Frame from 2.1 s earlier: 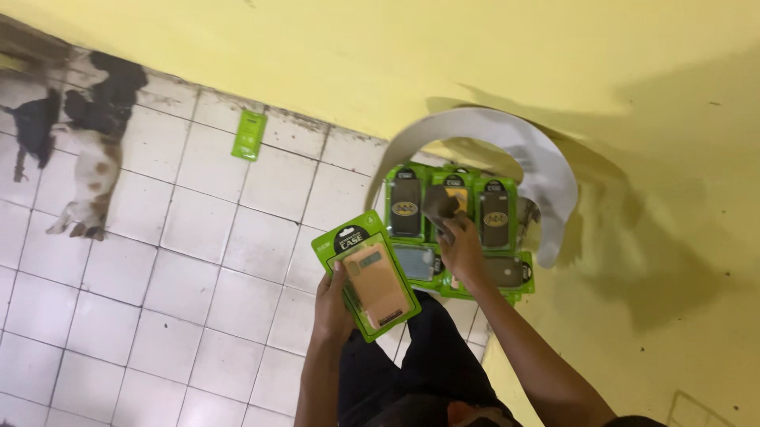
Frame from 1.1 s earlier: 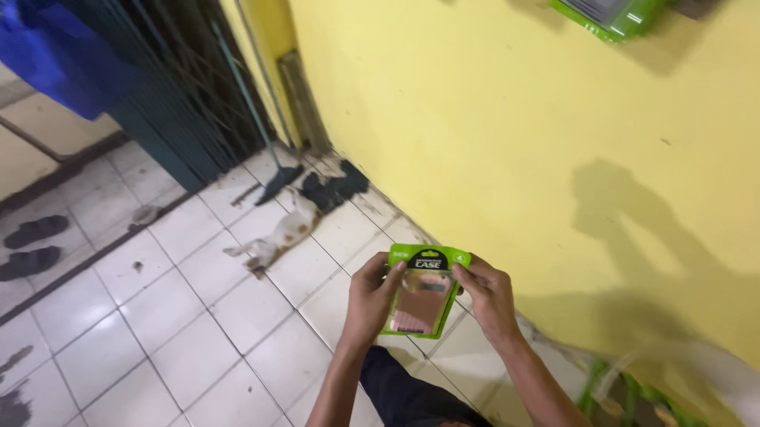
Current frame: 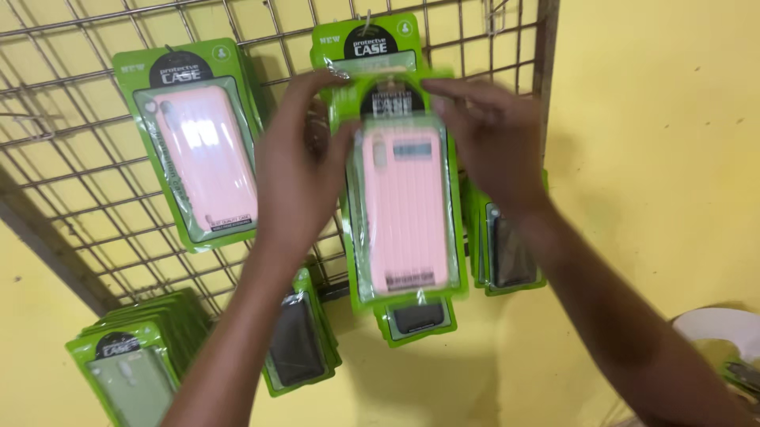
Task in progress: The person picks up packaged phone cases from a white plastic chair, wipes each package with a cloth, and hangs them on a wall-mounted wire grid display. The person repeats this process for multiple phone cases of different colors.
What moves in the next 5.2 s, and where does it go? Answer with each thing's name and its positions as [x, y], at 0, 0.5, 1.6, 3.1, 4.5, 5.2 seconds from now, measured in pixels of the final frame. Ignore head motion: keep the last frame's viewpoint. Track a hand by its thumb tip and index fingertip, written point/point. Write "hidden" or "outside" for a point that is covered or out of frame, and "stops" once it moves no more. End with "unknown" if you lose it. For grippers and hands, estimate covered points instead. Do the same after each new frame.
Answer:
pink phone case in green package: [401, 196] [401, 98] hidden hidden hidden hidden
blue-grey phone case in green package: outside outside outside outside [720, 413] outside
left hand: [355, 128]/[335, 81] [356, 38]/[352, 14] outside/[595, 415] [699, 404]/[684, 396] outside/[705, 408] outside
right hand: [439, 104]/[431, 83] [414, 17]/[408, 5] outside [736, 389]/[728, 379] outside outside

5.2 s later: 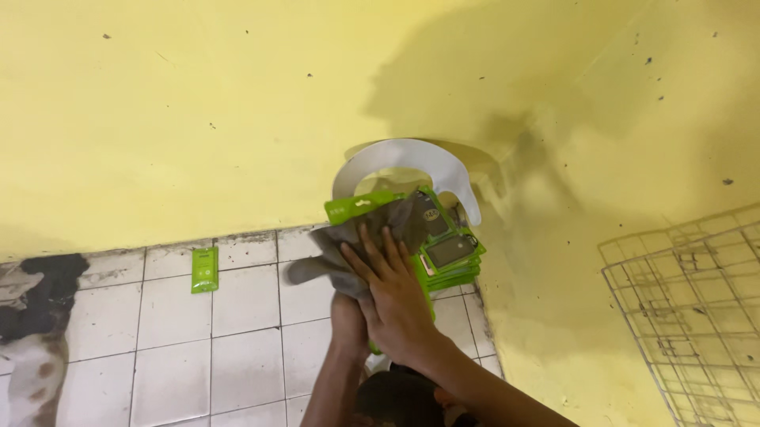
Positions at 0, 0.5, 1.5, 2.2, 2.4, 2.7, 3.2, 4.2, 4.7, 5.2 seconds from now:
blue-grey phone case in green package: [374, 263] [305, 218] [342, 272] [398, 262] [377, 260] [353, 252] [332, 267] [340, 297] [317, 298] [176, 352]
dark grey cloth: [360, 247] [397, 321] [509, 245] [410, 228] [389, 216] [371, 265] [390, 298] [401, 254] [398, 225] [348, 276]
left hand: [353, 273]/[368, 253] [269, 225]/[295, 205] [316, 257]/[352, 236] [388, 259]/[414, 250] [357, 256]/[391, 231] [316, 248]/[355, 223] [325, 256]/[342, 252] [327, 267]/[332, 266] [284, 286]/[296, 279] [98, 392]/[115, 364]
right hand: [358, 291]/[345, 245] [429, 315]/[415, 292] [536, 232]/[533, 212] [421, 256]/[420, 205] [383, 248]/[374, 202] [367, 308]/[348, 267] [409, 303]/[377, 269] [414, 248]/[410, 245] [377, 245]/[371, 248] [159, 338]/[179, 348]

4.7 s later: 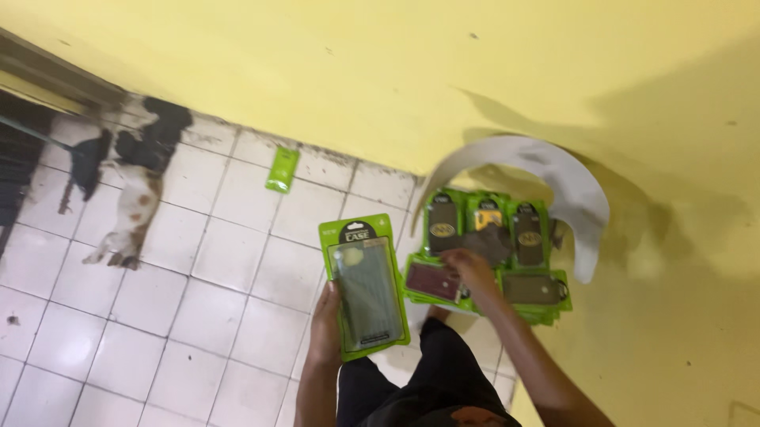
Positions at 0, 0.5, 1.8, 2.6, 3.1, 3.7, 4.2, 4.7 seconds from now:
blue-grey phone case in green package: [365, 288] [167, 327] outside hidden hidden hidden hidden hidden
dark grey cloth: [487, 246] [487, 265] stops
left hand: [331, 284]/[348, 273] [120, 341]/[147, 308] outside unknown
right hand: [452, 257]/[444, 256] [183, 315]/[203, 324] outside unknown

